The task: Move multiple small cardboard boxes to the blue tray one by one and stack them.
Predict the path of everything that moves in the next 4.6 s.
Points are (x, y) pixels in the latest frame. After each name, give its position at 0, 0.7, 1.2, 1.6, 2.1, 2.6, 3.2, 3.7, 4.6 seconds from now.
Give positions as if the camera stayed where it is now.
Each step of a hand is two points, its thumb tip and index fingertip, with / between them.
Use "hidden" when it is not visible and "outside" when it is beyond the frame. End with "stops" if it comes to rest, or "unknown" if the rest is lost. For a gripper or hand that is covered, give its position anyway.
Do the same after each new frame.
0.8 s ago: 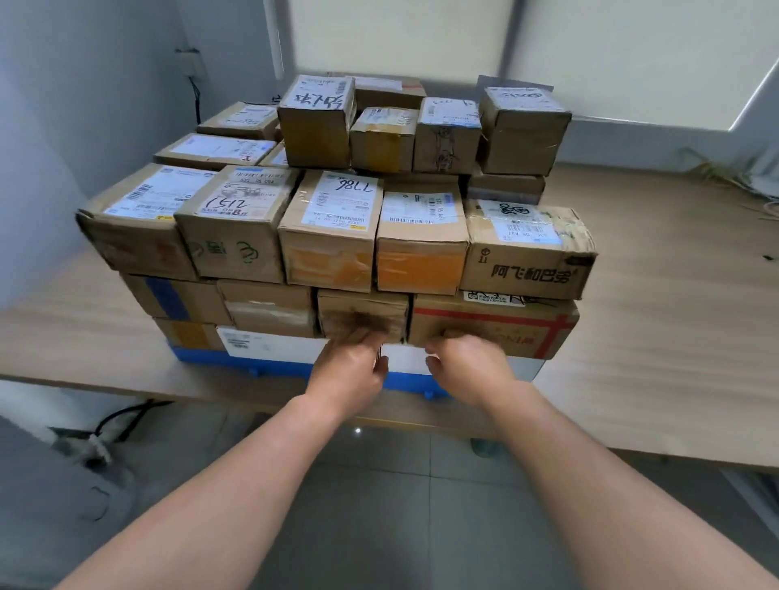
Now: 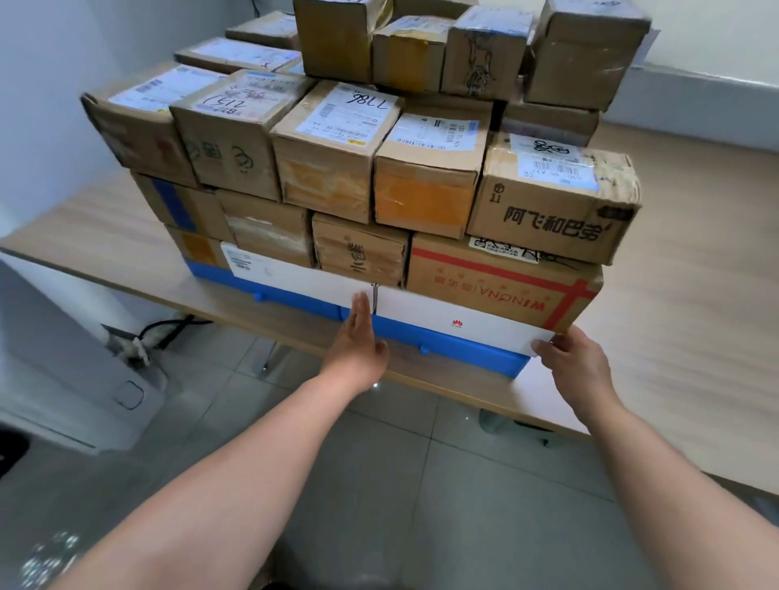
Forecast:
left hand: (379, 337)/(359, 286) (349, 330)/(311, 289) (236, 289)/(191, 252) (196, 255)/(169, 216) (168, 244)/(131, 208) (153, 45)/outside outside (531, 115)/(536, 83) (506, 91)/(505, 44)
right hand: (539, 340)/(537, 325) (506, 361)/(515, 370) (347, 304)/(356, 318) (305, 275)/(308, 290) (264, 261)/(275, 255) (244, 94)/(267, 98) outside (656, 91)/(653, 108) (604, 56)/(648, 67)

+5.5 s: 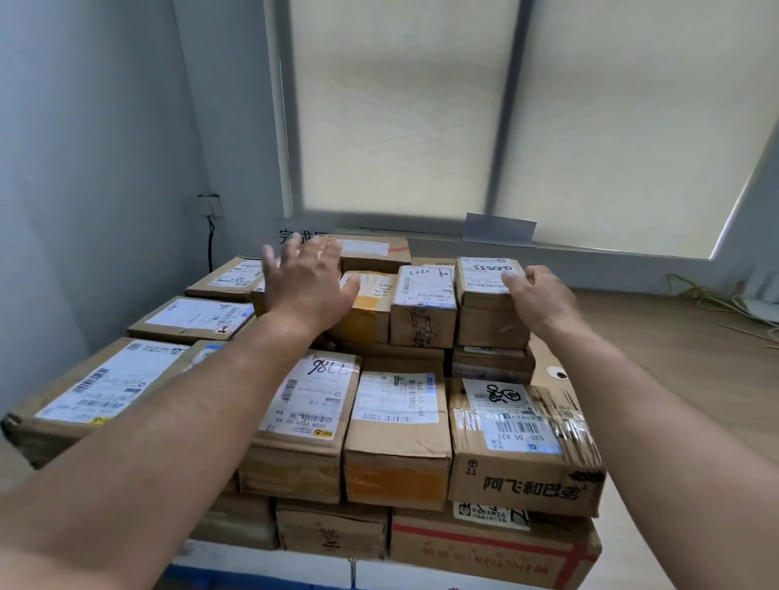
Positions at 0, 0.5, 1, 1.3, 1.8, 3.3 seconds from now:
left hand: (358, 270)/(336, 235) (331, 289)/(311, 264) (374, 241)/(354, 219) (397, 232)/(383, 215) (397, 244)/(386, 249) (327, 289)/(324, 259)
right hand: (507, 269)/(519, 272) (510, 277)/(511, 277) (510, 250)/(524, 253) (539, 236)/(541, 252) (492, 259)/(495, 270) (352, 320)/(365, 299)

